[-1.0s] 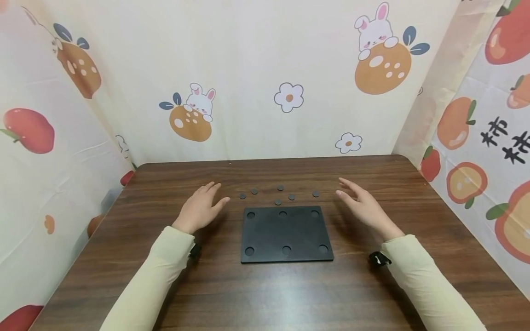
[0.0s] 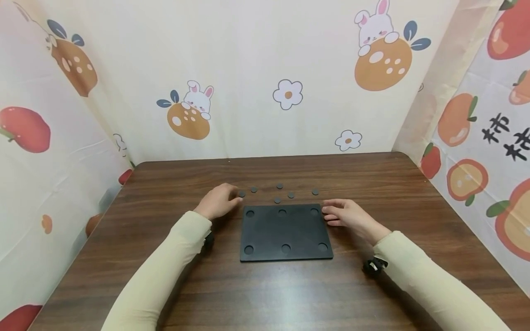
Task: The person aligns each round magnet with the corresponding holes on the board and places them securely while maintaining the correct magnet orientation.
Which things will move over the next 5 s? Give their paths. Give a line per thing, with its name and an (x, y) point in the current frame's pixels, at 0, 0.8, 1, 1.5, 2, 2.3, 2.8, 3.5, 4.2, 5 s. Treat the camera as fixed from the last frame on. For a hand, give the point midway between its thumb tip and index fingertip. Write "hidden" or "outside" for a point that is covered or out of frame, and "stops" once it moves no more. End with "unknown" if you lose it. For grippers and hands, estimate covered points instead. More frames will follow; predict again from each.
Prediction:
round black magnet: (242, 194) (242, 194) (242, 194) (242, 194) (241, 194) (241, 196) (242, 199) (245, 205) (250, 213) (250, 212)
left hand: (239, 196) (242, 198) (243, 197) (242, 197) (241, 199) (241, 202) (244, 205) (246, 212) (250, 216) (250, 214)
right hand: (325, 207) (321, 217) stops

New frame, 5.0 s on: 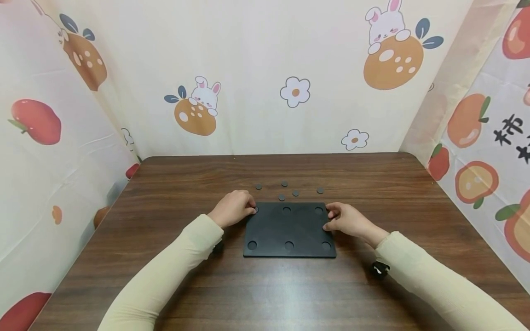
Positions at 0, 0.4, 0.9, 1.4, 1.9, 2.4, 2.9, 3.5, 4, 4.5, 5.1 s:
left hand: (255, 211) (255, 212) (255, 211) (255, 212) (258, 209) (260, 194) (260, 186) (258, 189) (258, 190) (258, 191) (256, 195)

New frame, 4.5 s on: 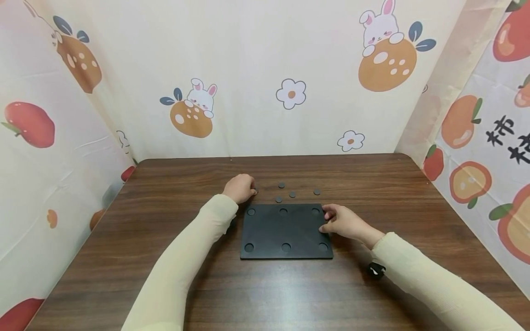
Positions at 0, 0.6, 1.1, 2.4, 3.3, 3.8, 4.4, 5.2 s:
round black magnet: (255, 189) (253, 191) (253, 196) (250, 226) (250, 244) stops
left hand: (255, 192) (253, 197) (253, 201) (251, 231) (248, 248) (248, 250) (249, 249) (256, 237)

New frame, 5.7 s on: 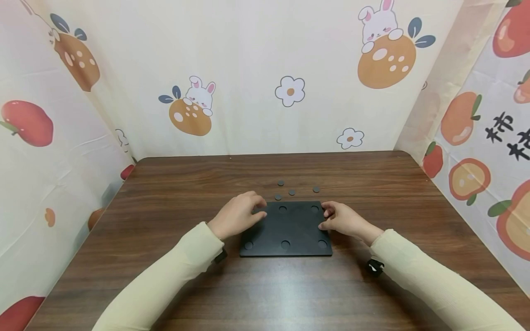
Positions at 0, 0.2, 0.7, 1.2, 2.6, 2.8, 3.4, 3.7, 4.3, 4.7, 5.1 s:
left hand: (266, 213) (270, 203) (279, 190) (284, 188) (279, 200) (280, 199) (277, 202) (278, 202) (280, 203) (282, 208) (285, 211)

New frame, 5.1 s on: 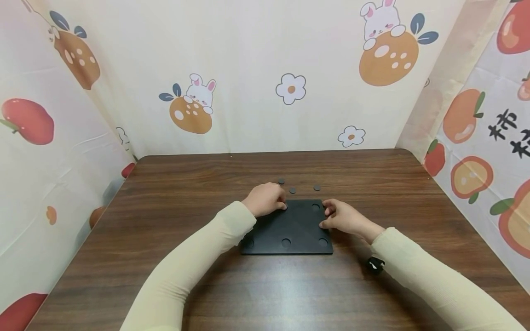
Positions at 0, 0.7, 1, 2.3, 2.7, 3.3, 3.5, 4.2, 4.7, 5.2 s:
left hand: (286, 209) (286, 210) (286, 210) (287, 209) (288, 198) (288, 179) (286, 177) (284, 184) (283, 186) (281, 187)

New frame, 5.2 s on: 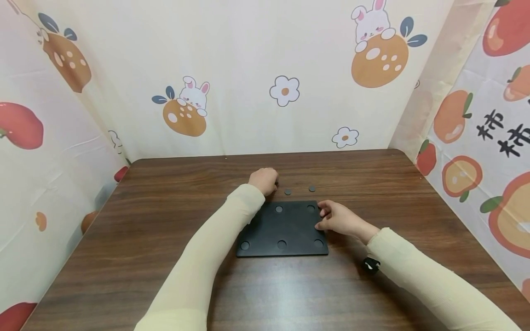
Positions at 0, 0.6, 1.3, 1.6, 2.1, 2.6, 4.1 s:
round black magnet: (277, 184) (275, 185) (274, 188) (274, 190) (276, 195) (279, 205) (282, 235)
left hand: (276, 188) (275, 191) (273, 197) (275, 198) (278, 202) (280, 212) (283, 242)

